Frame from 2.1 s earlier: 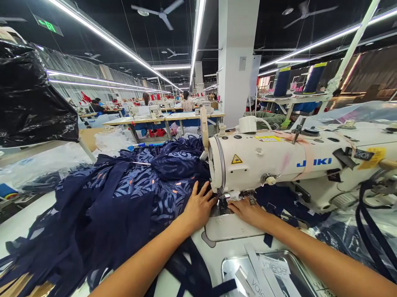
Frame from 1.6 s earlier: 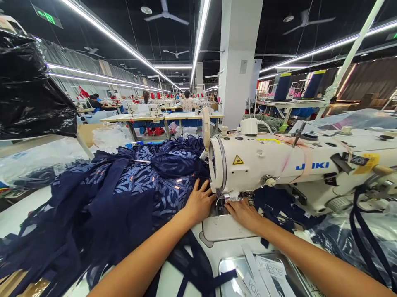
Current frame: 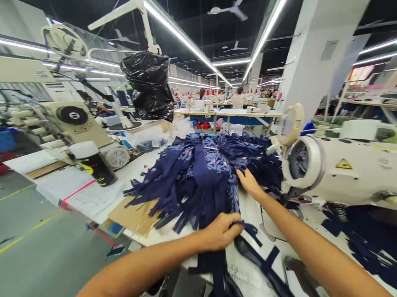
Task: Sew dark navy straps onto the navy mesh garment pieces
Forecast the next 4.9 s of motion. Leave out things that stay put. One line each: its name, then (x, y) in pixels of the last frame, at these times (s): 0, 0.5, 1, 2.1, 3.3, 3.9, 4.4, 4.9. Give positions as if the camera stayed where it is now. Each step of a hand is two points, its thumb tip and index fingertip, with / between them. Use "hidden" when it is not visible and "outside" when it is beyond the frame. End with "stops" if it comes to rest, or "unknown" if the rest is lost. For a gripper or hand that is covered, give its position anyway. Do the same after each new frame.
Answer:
navy mesh garment piece with narrow strap: (248, 238) (254, 244) stops
left hand: (243, 229)/(240, 236) (137, 284)/(137, 247) (158, 273)/(150, 250) (156, 242)/(148, 239) unknown
right hand: (238, 170)/(236, 166) (240, 179)/(238, 180) (239, 181)/(237, 177) (239, 189)/(234, 182) (234, 203)/(232, 192) (232, 202)/(232, 191) (235, 200)/(231, 191) (235, 200)/(232, 190)

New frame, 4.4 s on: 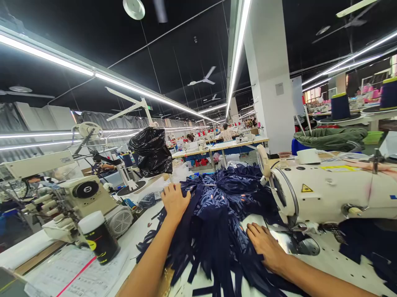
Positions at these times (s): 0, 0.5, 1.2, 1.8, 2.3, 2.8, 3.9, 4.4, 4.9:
pile of navy patterned mesh garments: (205, 221) (206, 223) (204, 225) (206, 223) (196, 217) stops
navy mesh garment piece: hidden hidden hidden (188, 198) (226, 212) (231, 216) (232, 216) (235, 214) (238, 219)
left hand: (186, 191)/(181, 187) (190, 212)/(197, 211) (185, 199)/(186, 200) (183, 188)/(180, 183) (231, 215)/(243, 210) (293, 254)/(307, 265) (288, 251)/(293, 260) (300, 255)/(305, 254) (312, 254)/(319, 263)
right hand: (250, 244)/(244, 233) (250, 244)/(244, 233) (258, 245)/(246, 233) stops

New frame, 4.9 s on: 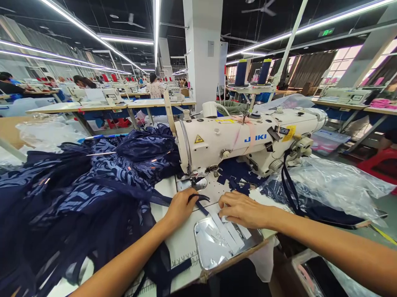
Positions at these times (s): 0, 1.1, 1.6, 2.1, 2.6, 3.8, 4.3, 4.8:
navy mesh garment piece: (133, 191) (111, 198) (112, 197) (133, 198) (131, 191) stops
white printed label: (228, 225) (180, 214) (181, 195) (185, 198) hidden hidden hidden hidden
small navy fabric tab: hidden hidden hidden hidden hidden (207, 188) (196, 191) (196, 192)
left hand: (199, 197)/(201, 202) (192, 197)/(188, 202) (191, 196)/(189, 200) (186, 197)/(184, 202) (195, 195)/(193, 200) (191, 202)/(189, 207) (189, 200)/(188, 205) (190, 201)/(191, 202)
right hand: (227, 219)/(223, 220) (190, 199)/(197, 201) (188, 189)/(194, 193) (206, 190)/(206, 188) (236, 165)/(233, 169) (210, 194)/(211, 199) (200, 192)/(202, 198) (199, 194)/(200, 198)

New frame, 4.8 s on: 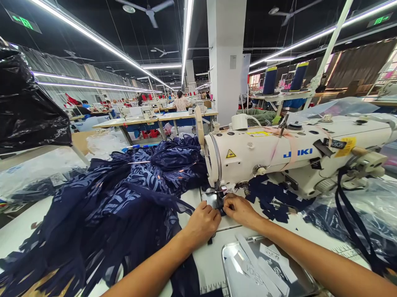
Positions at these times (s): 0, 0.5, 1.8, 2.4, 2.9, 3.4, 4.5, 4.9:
left hand: (217, 216)/(217, 217) (217, 216)/(216, 219) (217, 224)/(219, 226) (221, 218)/(226, 219) (223, 215)/(227, 214) (220, 209)/(225, 211) (217, 206)/(218, 211) (220, 207)/(219, 212)
right hand: (226, 208)/(227, 214) (226, 209)/(219, 213) (234, 210)/(222, 211) (237, 206)/(222, 203) (237, 204)/(223, 201) (235, 201)/(222, 198) (227, 210)/(219, 204) (230, 207)/(222, 207)

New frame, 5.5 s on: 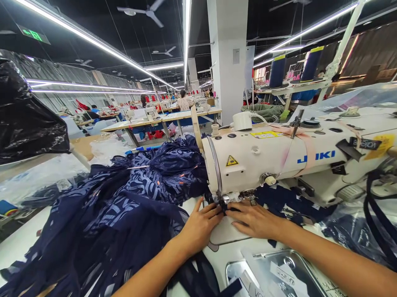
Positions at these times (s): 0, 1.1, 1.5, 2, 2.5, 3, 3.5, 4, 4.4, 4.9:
navy mesh garment piece: (158, 208) (162, 207) (165, 196) (166, 194) (170, 194) (171, 192) (169, 195) stops
navy mesh garment piece with narrow strap: (198, 275) (198, 275) (198, 275) (198, 275) (198, 275) (198, 275) (208, 292) (217, 239) (224, 226) (223, 221)
small navy fabric tab: hidden hidden (233, 209) (229, 209) (228, 209) (226, 208) (235, 205) (240, 204) stops
left hand: (214, 223)/(226, 217) (212, 215)/(214, 212) (214, 210)/(217, 203) (214, 209)/(216, 203) (214, 206)/(218, 199) (214, 203)/(216, 199) (207, 271)/(214, 263) (211, 226)/(208, 232) (212, 219)/(214, 222) (215, 238)/(219, 233)
right hand: (234, 223)/(226, 216) (231, 210)/(226, 201) (242, 223)/(237, 217) (243, 217)/(238, 220) (240, 218)/(235, 219) (241, 211)/(234, 211) (242, 205)/(243, 204) (262, 210)/(257, 209) (279, 238)/(277, 244) (252, 227)/(252, 229)

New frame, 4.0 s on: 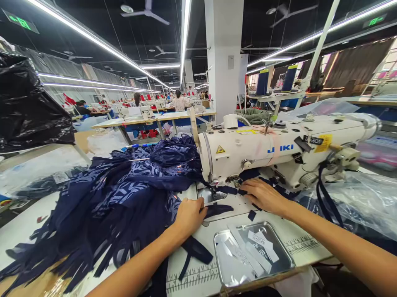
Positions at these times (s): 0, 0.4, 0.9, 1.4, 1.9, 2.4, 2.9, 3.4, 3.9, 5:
navy mesh garment piece with narrow strap: (208, 211) (213, 203) (211, 199) (215, 200) (216, 205) (215, 203) (214, 204) (216, 199) (217, 198) (208, 192)
small navy fabric tab: (228, 190) (228, 190) (228, 190) (228, 190) (224, 190) (217, 196) (216, 196) (215, 191) stops
left hand: (204, 207)/(201, 212) (204, 202)/(206, 205) (206, 216)/(210, 213) (218, 216)/(216, 218) (213, 221)/(221, 219) (214, 220)/(219, 218) (213, 219)/(221, 216) (218, 212)/(222, 208) (218, 209)/(222, 205) (210, 205)/(216, 200)
right hand: (245, 194)/(241, 194) (256, 213)/(255, 218) (237, 208)/(236, 209) (231, 204)/(230, 207) (232, 198)/(231, 203) (223, 199)/(223, 203) (224, 204)/(221, 208) (226, 199)/(218, 198) (231, 198)/(217, 195) (222, 200)/(215, 201)

